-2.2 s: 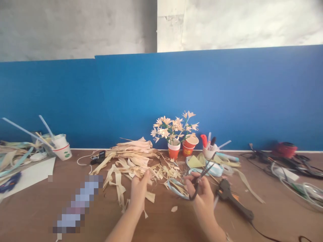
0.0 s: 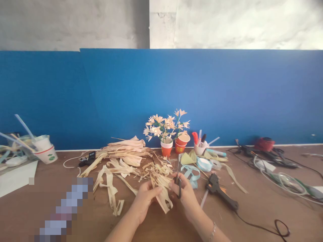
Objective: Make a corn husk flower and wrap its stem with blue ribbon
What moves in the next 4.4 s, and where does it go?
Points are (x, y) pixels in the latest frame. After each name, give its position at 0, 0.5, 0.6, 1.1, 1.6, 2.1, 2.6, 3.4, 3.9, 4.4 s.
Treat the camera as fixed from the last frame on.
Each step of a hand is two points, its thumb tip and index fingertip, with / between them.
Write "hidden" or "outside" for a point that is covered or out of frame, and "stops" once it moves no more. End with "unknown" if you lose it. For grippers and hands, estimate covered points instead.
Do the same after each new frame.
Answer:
black-handled scissors: (178, 177) (170, 184) (166, 188) (172, 185) (171, 181) (161, 198) (162, 199) (160, 200) (160, 200) (161, 203)
corn husk piece: (161, 190) (150, 182) (147, 180) (163, 190) (154, 180) (147, 180) (148, 182) (148, 184) stops
left hand: (164, 188)/(166, 183) (148, 173)/(146, 175) (145, 171)/(142, 174) (166, 185)/(165, 189) (154, 175)/(154, 181) (146, 172)/(145, 178) (146, 172)/(145, 176) (147, 170)/(146, 182) (145, 170)/(144, 179) (148, 170)/(146, 187)
right hand: (169, 182)/(173, 178) (165, 187)/(164, 185) (162, 192)/(161, 192) (162, 191)/(168, 183) (164, 185)/(165, 183) (157, 206)/(156, 202) (156, 206)/(156, 203) (157, 208)/(157, 206) (156, 209)/(157, 209) (157, 212)/(156, 210)

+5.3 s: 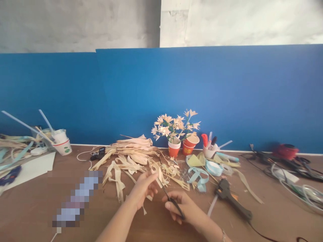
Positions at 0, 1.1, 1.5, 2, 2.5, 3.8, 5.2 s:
black-handled scissors: (169, 198) (185, 181) (182, 183) (184, 182) (201, 172) (171, 194) (170, 198)
corn husk piece: (157, 177) (175, 185) (171, 188) (169, 186) (156, 180) (156, 175) (157, 180)
left hand: (158, 173)/(157, 176) (169, 189)/(167, 196) (172, 188)/(170, 189) (166, 181)/(168, 187) (160, 177)/(161, 182) (157, 171)/(153, 177) (158, 175)/(156, 180)
right hand: (164, 205)/(163, 203) (174, 184)/(178, 180) (173, 187)/(176, 183) (175, 187)/(176, 180) (198, 175)/(198, 169) (166, 201)/(165, 198) (164, 204)/(165, 203)

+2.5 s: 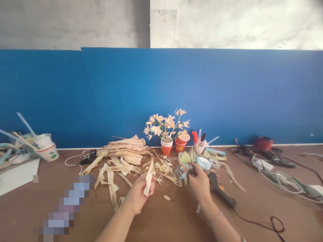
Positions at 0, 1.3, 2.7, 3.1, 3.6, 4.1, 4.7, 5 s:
black-handled scissors: (192, 168) (164, 191) (164, 195) (164, 196) (164, 195) (164, 195) (164, 198) (164, 199)
left hand: (153, 176)/(155, 180) (150, 171)/(147, 176) (151, 174)/(150, 179) (150, 172)/(148, 177) (149, 171)/(148, 177) (150, 171)/(149, 181) (149, 170)/(149, 184) (149, 170)/(147, 184)
right hand: (189, 171)/(190, 165) (159, 198)/(159, 196) (158, 201)/(159, 200) (157, 202)/(158, 203) (157, 201)/(158, 203) (157, 200)/(158, 204) (158, 206)/(160, 209) (159, 209)/(161, 211)

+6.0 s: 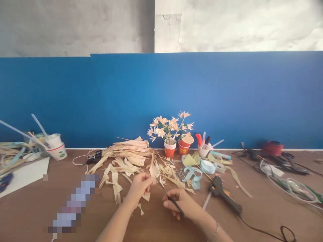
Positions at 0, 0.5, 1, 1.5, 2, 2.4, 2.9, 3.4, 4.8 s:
corn husk piece: (154, 173) (155, 172) (156, 172) (157, 172) (156, 172) (154, 174) (153, 176) (153, 176) (159, 179)
left hand: (154, 179)/(152, 184) (155, 179)/(153, 183) (156, 181)/(153, 179) (156, 180)/(153, 178) (156, 178)/(152, 176) (151, 172)/(152, 175) (151, 174)/(146, 178) (152, 174)/(146, 179) (158, 180)/(155, 181)
right hand: (163, 204)/(164, 204) (162, 206)/(163, 205) (162, 205)/(163, 205) (162, 205)/(164, 206) (161, 204)/(164, 205) (162, 208)/(164, 209) (162, 210)/(164, 211) (162, 209)/(164, 210) (161, 204)/(163, 204)

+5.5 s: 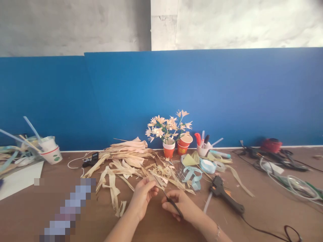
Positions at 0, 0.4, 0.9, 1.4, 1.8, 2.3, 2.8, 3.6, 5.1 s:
black-handled scissors: (167, 198) (167, 198) (169, 202) (169, 202) (169, 202) (170, 203) (172, 192) (174, 188) (162, 197)
corn husk piece: (159, 180) (155, 180) (150, 179) (152, 181) (153, 181) (153, 181) (157, 183) (165, 189) (146, 180)
left hand: (158, 181)/(154, 182) (152, 179)/(150, 179) (151, 176)/(149, 176) (153, 178)/(152, 179) (153, 178)/(152, 180) (154, 178)/(152, 181) (156, 180)/(152, 185) (162, 185)/(157, 189) (151, 177)/(149, 184)
right hand: (162, 206)/(163, 207) (162, 208)/(163, 207) (165, 211)/(165, 214) (166, 212)/(166, 215) (166, 212)/(166, 216) (166, 213)/(168, 217) (163, 197)/(165, 188) (165, 189)/(169, 181) (153, 202)/(154, 204)

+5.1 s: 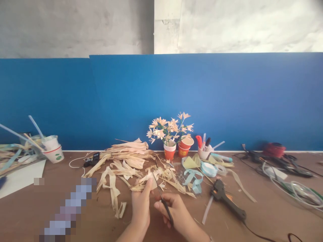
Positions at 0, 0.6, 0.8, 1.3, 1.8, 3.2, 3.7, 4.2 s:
black-handled scissors: (163, 200) (175, 192) (178, 186) (173, 189) (163, 201) (164, 200) stops
corn husk piece: (146, 182) (161, 197) (163, 194) (158, 189) (153, 186) (152, 184) stops
left hand: (151, 179)/(149, 186) (170, 194)/(171, 190) (168, 191)/(168, 185) (159, 182)/(159, 183) (154, 180)/(153, 187) (155, 177)/(152, 184) (156, 177)/(154, 177) (152, 175)/(152, 185)
right hand: (153, 204)/(154, 206) (163, 193)/(168, 182) (167, 190)/(170, 182) (164, 194)/(165, 187) (154, 207)/(154, 206) (157, 203)/(158, 208) (157, 205)/(160, 210) (159, 206)/(161, 212)

